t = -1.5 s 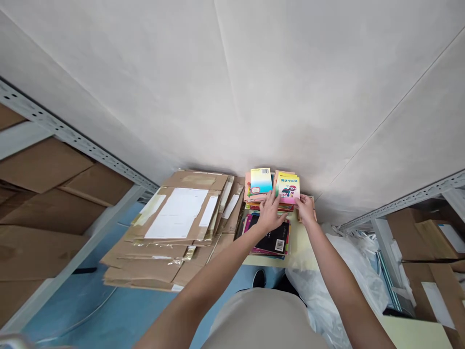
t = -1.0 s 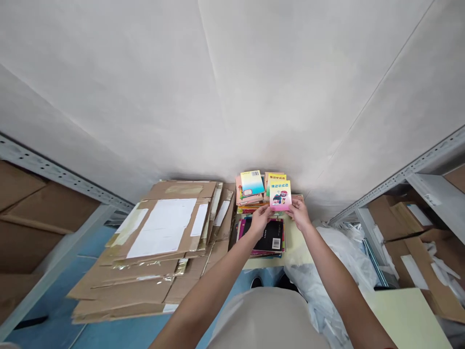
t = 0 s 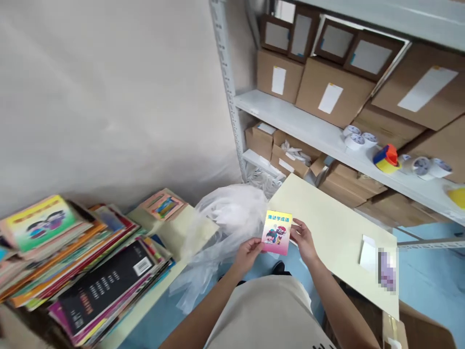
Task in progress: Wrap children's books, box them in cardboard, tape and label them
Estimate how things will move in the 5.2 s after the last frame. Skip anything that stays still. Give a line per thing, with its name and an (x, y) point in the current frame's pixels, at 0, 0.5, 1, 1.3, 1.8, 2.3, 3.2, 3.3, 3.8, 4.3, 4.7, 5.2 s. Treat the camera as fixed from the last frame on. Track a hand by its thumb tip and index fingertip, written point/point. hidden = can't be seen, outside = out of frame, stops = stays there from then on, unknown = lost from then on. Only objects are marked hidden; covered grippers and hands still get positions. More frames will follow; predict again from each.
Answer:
yellow and pink children's book: (277, 233) (324, 226) (322, 211) (318, 209) (319, 203) (320, 208) (330, 209) (332, 209) (347, 207) (346, 213) (328, 206) (294, 194)
left hand: (265, 242)/(265, 244) (306, 232)/(301, 231) (305, 215)/(300, 218) (302, 211)/(298, 216) (302, 203)/(301, 207) (305, 215)/(302, 215) (314, 205)/(313, 207) (320, 211)/(316, 211) (330, 207)/(323, 212) (329, 212)/(322, 213) (316, 214)/(311, 208) (284, 204)/(285, 199)
right hand: (290, 227)/(291, 220) (334, 221)/(331, 221) (335, 211)/(331, 211) (329, 211)/(328, 204) (325, 201)/(325, 203) (333, 204)/(328, 204) (335, 204)/(331, 206) (334, 204)/(329, 205) (350, 213)/(344, 207) (347, 222)/(342, 220) (331, 215)/(329, 213) (294, 208)/(296, 201)

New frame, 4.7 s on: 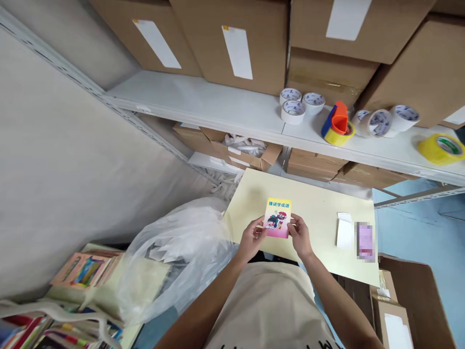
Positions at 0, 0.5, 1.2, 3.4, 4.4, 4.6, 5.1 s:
yellow and pink children's book: (277, 218) (250, 202) (250, 190) (253, 187) stops
orange and blue tape dispenser: (338, 125) (338, 125) (338, 125) (336, 124) (325, 221) (327, 218) (330, 219)
left hand: (268, 229)/(266, 218) (243, 214)/(245, 205) (243, 202)/(245, 196) unknown
right hand: (288, 222)/(289, 216) (256, 214)/(260, 202) (257, 206)/(262, 194) (341, 130)/(343, 125) (329, 233)/(331, 228) (330, 232)/(333, 226) (332, 233)/(339, 227)

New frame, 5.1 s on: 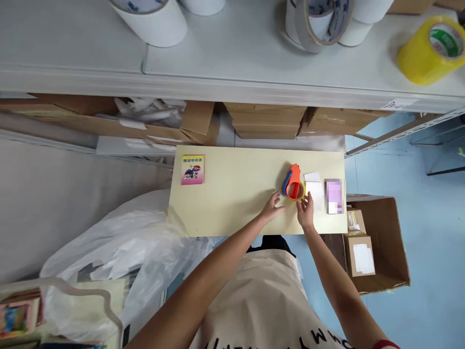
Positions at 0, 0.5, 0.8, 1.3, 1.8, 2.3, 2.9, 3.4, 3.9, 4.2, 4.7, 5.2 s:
white foam wrapping sheet: hidden hidden hidden hidden (94, 286) (33, 321) hidden hidden (128, 310) (205, 242) (226, 209) (234, 208)
left hand: (285, 208)/(280, 192) (226, 233)/(226, 226) (171, 279)/(173, 271) (129, 308)/(125, 297) (136, 289)/(138, 280) (81, 302)/(80, 296) outside outside (80, 289)/(106, 272) (169, 234)/(163, 222) (199, 220)/(197, 212) (230, 224)/(222, 202)
right hand: (299, 201)/(308, 191) (265, 222)/(264, 217) (204, 253)/(202, 251) (155, 281)/(156, 276) (143, 267)/(144, 270) (102, 288)/(96, 284) outside outside/(62, 348) (241, 238)/(259, 226) (266, 213)/(273, 212) (268, 204)/(268, 193) (256, 223)/(259, 205)

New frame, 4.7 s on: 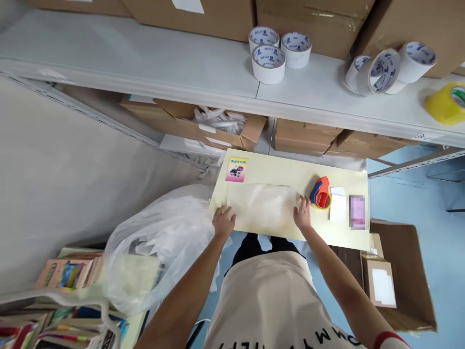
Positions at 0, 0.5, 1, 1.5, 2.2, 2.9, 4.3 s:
yellow and pink children's book: (236, 170) (236, 170) (236, 170) (233, 171) (277, 211) (287, 212) (283, 215)
left hand: (233, 214)/(231, 207) (258, 222)/(253, 201) (248, 209)/(237, 190) (232, 179)/(231, 175) (272, 219)/(271, 207) (281, 228)/(284, 213) unknown
right hand: (295, 208)/(296, 198) (281, 226)/(285, 210) (264, 210)/(268, 197) (235, 180)/(237, 177) (284, 218)/(287, 215) (293, 222)/(300, 211) (277, 228)/(278, 216)

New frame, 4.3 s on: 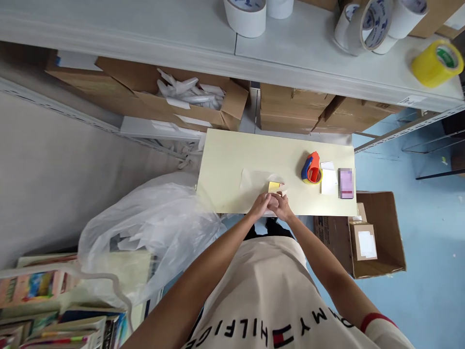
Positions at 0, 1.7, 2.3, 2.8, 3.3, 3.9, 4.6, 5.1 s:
yellow and pink children's book: (275, 193) (289, 194) (270, 193) (265, 191) (225, 163) (217, 150) stops
white foam wrapping sheet: (263, 187) (276, 190) (268, 191) (263, 189) (223, 160) (216, 147) stops
right hand: (270, 206)/(270, 195) (288, 196)/(288, 191) (272, 203)/(273, 192) (271, 207)/(272, 196) (237, 182)/(237, 171) (227, 172)/(230, 157) (251, 211)/(251, 205) (239, 240)/(239, 235)

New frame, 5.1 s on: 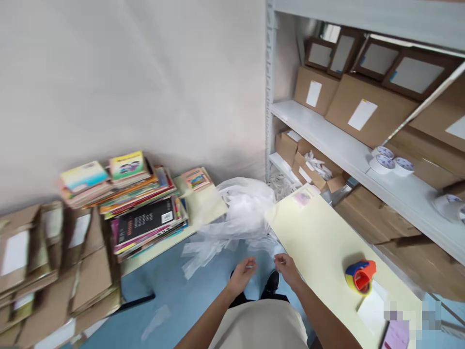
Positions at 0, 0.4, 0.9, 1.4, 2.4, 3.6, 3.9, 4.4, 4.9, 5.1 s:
cardboard box with white label: (11, 254) (11, 254) (11, 254) (11, 254) outside (296, 255) (316, 246) (328, 242) (329, 241) (327, 234)
left hand: (259, 265)/(257, 260) (199, 289)/(201, 282) outside unknown
right hand: (273, 261)/(273, 259) (223, 276)/(226, 271) (96, 336)/(116, 317) outside/(36, 277) outside/(5, 344) (348, 303)/(342, 288) (367, 285)/(361, 274) (373, 260)/(368, 251) (352, 267)/(356, 267) (346, 262)/(349, 256)

